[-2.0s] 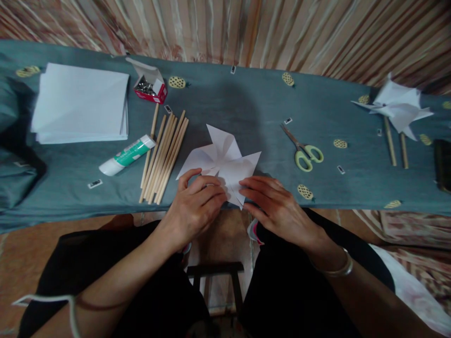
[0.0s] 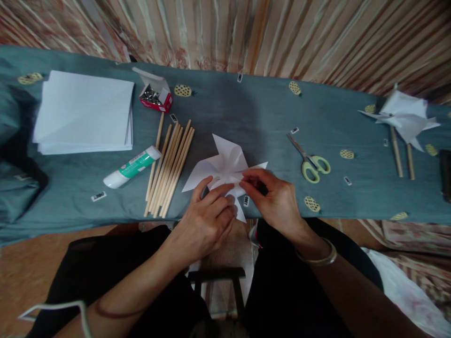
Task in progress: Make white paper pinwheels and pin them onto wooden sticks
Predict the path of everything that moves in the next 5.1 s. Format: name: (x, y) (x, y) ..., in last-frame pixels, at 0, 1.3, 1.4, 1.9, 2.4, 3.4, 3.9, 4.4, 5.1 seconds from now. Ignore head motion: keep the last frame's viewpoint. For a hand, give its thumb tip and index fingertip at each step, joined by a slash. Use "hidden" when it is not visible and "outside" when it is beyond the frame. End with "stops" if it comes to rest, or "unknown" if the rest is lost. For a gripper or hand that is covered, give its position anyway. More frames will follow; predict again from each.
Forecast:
left hand: (234, 215)/(238, 215) (240, 212)/(237, 213) (239, 213)/(238, 212) (239, 212)/(236, 214) (227, 205)/(225, 211) (211, 168)/(208, 177) (211, 156)/(212, 167) (219, 146)/(219, 161) (218, 149)/(217, 161)
right hand: (243, 183)/(241, 177) (244, 185)/(237, 180) (245, 187)/(235, 180) (241, 187)/(220, 174) (240, 186)/(221, 174) (231, 185)/(209, 179) (235, 185)/(213, 179) (238, 188)/(221, 180) (260, 175)/(246, 158)

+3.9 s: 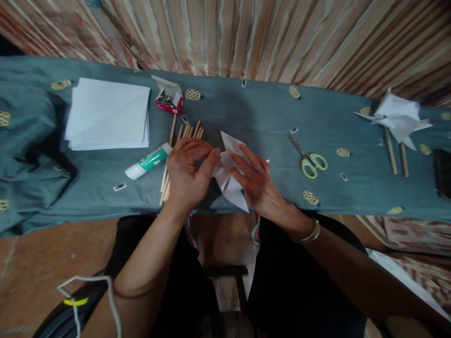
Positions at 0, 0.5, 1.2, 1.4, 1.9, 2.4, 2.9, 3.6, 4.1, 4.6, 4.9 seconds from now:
green and white glue tube: (148, 161) (148, 161) (148, 161) (148, 161) (144, 152) stops
left hand: (220, 149)/(220, 160) (228, 141)/(227, 154) (226, 144)/(225, 155) (226, 154)/(225, 163) (234, 189)/(236, 185) (236, 190)/(238, 185) (240, 191)/(242, 185) stops
right hand: (240, 179)/(220, 173) (243, 181)/(228, 174) (263, 168)/(250, 154) (270, 180)/(252, 169) (253, 185)/(247, 185) (249, 178)/(245, 170) (248, 176)/(244, 167) (248, 175)/(243, 169) stops

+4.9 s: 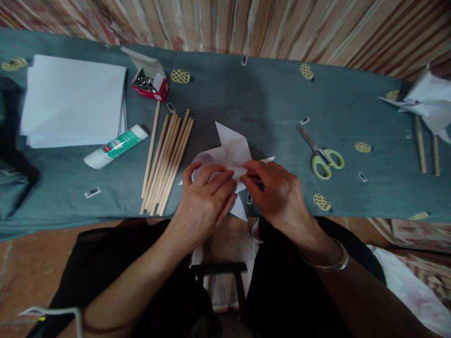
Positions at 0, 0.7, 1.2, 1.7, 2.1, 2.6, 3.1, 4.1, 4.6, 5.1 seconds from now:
white paper pinwheel: (230, 169) (229, 167) (228, 168) (227, 166) (227, 166) (228, 165) (229, 167) (243, 156) (241, 164) (240, 167)
left hand: (235, 195)/(241, 186) (233, 192)/(238, 187) (234, 193)/(238, 187) (234, 191)/(241, 185) (233, 189)/(237, 185) (232, 190)/(237, 185) (232, 190)/(235, 188) (199, 164)/(178, 119) (247, 181)/(237, 173) (247, 180)/(235, 156)
right hand: (244, 175)/(240, 171) (241, 168)/(250, 129) (236, 166)/(233, 132) (234, 164)/(229, 134) (232, 164)/(228, 133) (233, 167)/(223, 138) (236, 168)/(222, 145) (245, 162)/(249, 145) (244, 172)/(251, 143) (244, 173)/(250, 151)

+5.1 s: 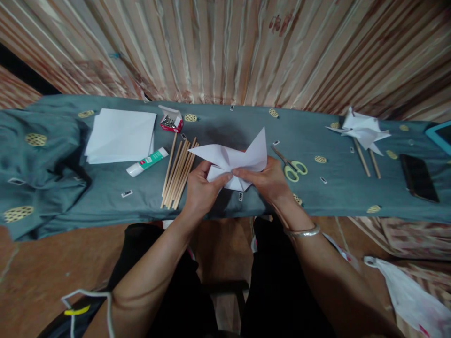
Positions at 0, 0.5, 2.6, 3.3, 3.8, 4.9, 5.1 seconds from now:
white paper pinwheel: (231, 169) (230, 170) (73, 134) (55, 134) (61, 132) (92, 126) (91, 125)
left hand: (235, 176)/(228, 164) (233, 175)/(226, 162) (82, 143)/(78, 147) (59, 142)/(60, 146) (68, 142)/(69, 147) (95, 136)/(94, 137) (95, 134)/(93, 135)

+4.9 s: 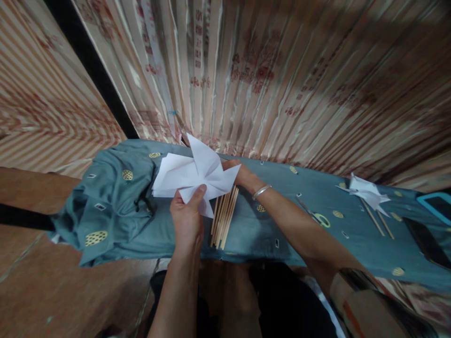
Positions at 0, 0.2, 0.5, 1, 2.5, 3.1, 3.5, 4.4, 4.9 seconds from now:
white paper pinwheel: (202, 177) (201, 176) (208, 178) (256, 189) (272, 195) (278, 201) (283, 204) stops
small metal thumbtack: hidden hidden (253, 185) (272, 207) (296, 218) (283, 210) stops
left hand: (208, 186)/(196, 183) (208, 184)/(195, 182) (215, 184)/(202, 183) (260, 195)/(248, 191) (272, 199)/(264, 192) (281, 206)/(274, 202) (286, 209)/(280, 205) stops
right hand: (219, 175)/(220, 177) (223, 171)/(221, 171) (256, 188)/(251, 185) (276, 211)/(269, 211) (296, 220)/(292, 218) (284, 214)/(285, 211) stops

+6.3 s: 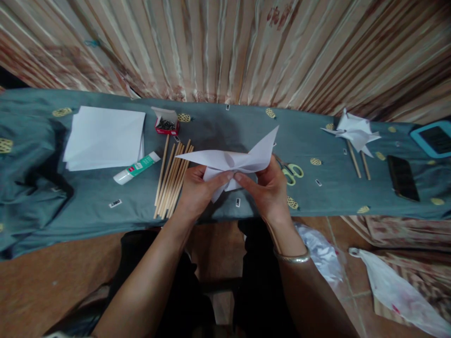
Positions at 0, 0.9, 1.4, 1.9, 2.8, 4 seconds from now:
right hand: (234, 175)/(250, 149) (234, 177)/(245, 154) stops

